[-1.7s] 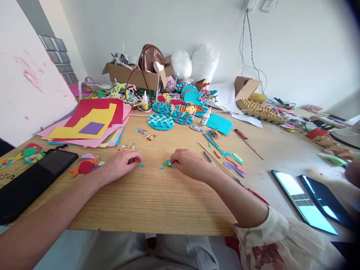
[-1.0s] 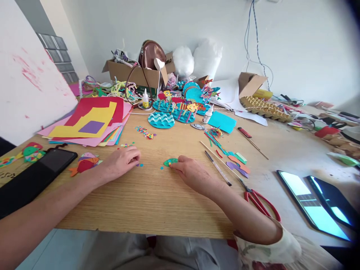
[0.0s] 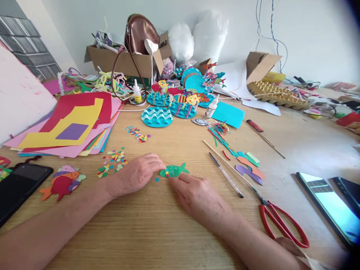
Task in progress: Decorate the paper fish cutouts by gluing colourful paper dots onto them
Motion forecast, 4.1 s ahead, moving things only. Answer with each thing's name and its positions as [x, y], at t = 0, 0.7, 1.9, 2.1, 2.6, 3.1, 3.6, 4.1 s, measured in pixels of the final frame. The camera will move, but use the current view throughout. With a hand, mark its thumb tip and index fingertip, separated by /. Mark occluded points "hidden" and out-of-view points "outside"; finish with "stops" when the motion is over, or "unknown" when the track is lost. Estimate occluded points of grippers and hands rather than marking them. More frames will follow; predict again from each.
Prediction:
left hand: [157, 168]/[168, 171] [161, 173]/[170, 175] [162, 174]/[170, 175] [162, 173]/[170, 176] [160, 173]/[169, 176] [160, 173]/[170, 176] [160, 172]/[171, 177] [153, 165]/[166, 169]
right hand: [178, 187]/[174, 191] [179, 189]/[166, 181] [179, 187]/[167, 180] [179, 186]/[167, 180] [180, 185]/[167, 179] [179, 185]/[167, 177] [181, 183]/[169, 182] [183, 179]/[175, 175]

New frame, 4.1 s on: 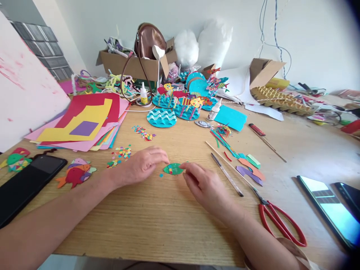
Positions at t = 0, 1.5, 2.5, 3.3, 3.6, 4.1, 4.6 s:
green paper fish: [173, 170] [175, 188] stops
left hand: [158, 160]/[170, 165] [115, 161]/[118, 162] [114, 151]/[117, 152] [119, 149]/[120, 154] [115, 147]/[118, 151] [114, 150]/[115, 153] [119, 154]/[118, 158]
right hand: [186, 175]/[178, 171] [200, 215]/[193, 206] [198, 214]/[192, 205] [200, 214]/[191, 205] [199, 214]/[191, 206] [199, 215]/[191, 209] [188, 211]/[180, 216]

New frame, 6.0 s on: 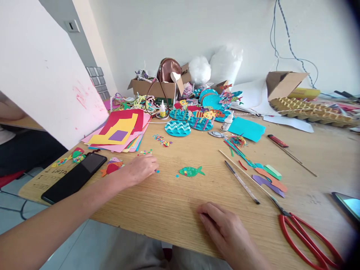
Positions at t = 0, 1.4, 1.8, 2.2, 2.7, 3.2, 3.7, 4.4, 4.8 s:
purple paper dot: hidden [168, 164] [164, 165] [163, 166] [163, 166] [159, 164] [160, 166] [171, 169] [176, 170]
yellow paper dot: hidden hidden hidden hidden hidden [161, 170] [156, 182] stops
left hand: [153, 170]/[152, 172] [169, 165]/[167, 166] [165, 167]/[164, 168] [163, 170]/[164, 169] [163, 167]/[163, 170] [161, 164]/[160, 167] [162, 166]/[161, 170] [172, 170]/[171, 172] [178, 170]/[175, 172]
right hand: [201, 212]/[197, 220] [171, 165]/[169, 169] [167, 166]/[166, 170] [166, 168]/[165, 171] [165, 169]/[164, 171] [164, 170]/[161, 173] [165, 168]/[164, 170] [174, 171]/[174, 174] [184, 171]/[182, 173]

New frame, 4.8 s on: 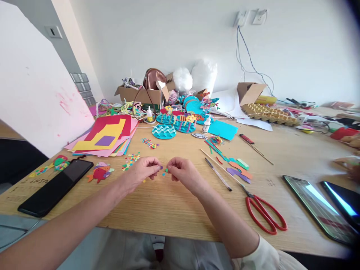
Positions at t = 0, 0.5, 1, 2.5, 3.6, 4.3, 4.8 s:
purple paper dot: [161, 167] [170, 167] [175, 167] hidden hidden hidden hidden
left hand: [163, 167]/[161, 170] [171, 168]/[169, 170] [175, 168]/[174, 170] [164, 172]/[168, 175] stops
right hand: [168, 168]/[167, 170] [174, 168]/[173, 170] [177, 169]/[177, 170] [175, 171]/[178, 175] [177, 173]/[176, 175] stops

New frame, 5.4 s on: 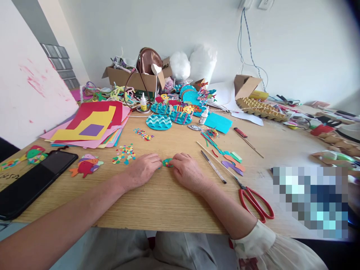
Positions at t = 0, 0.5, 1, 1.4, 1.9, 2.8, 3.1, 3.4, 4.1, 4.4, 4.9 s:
left hand: [157, 165]/[162, 168] [158, 165]/[162, 169] [158, 166]/[161, 169] [158, 166]/[162, 168] [158, 166]/[162, 168] [140, 148]/[143, 148] [140, 157]/[142, 160] [127, 153]/[129, 154] [127, 155]/[129, 157] [127, 155]/[128, 157] [135, 154]/[131, 153]
right hand: [175, 167]/[169, 168] [175, 167]/[169, 168] [175, 167]/[168, 168] [175, 167]/[169, 168] [175, 167]/[168, 169] [189, 197]/[184, 200] [187, 199]/[186, 206] [187, 199]/[185, 206] [187, 200]/[184, 207] [186, 200]/[185, 207] [182, 192]/[180, 198]

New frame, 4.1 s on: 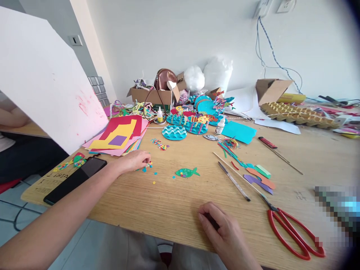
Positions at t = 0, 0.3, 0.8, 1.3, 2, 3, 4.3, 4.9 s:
green paper dot: hidden [150, 163] [150, 162] [160, 162] [162, 159] hidden hidden [173, 170]
left hand: [145, 163]/[147, 165] [145, 163]/[145, 165] [152, 162]/[148, 162] [162, 162]/[161, 162] [164, 162]/[163, 162] [176, 161]/[179, 163] [175, 166]/[179, 168] [172, 170]/[173, 173]
right hand: [202, 214]/[199, 221] [201, 213]/[200, 221] [197, 204]/[195, 210] [169, 168]/[165, 168] [170, 163]/[168, 166] [184, 165]/[180, 167] [182, 168]/[178, 170] [176, 172]/[174, 173]

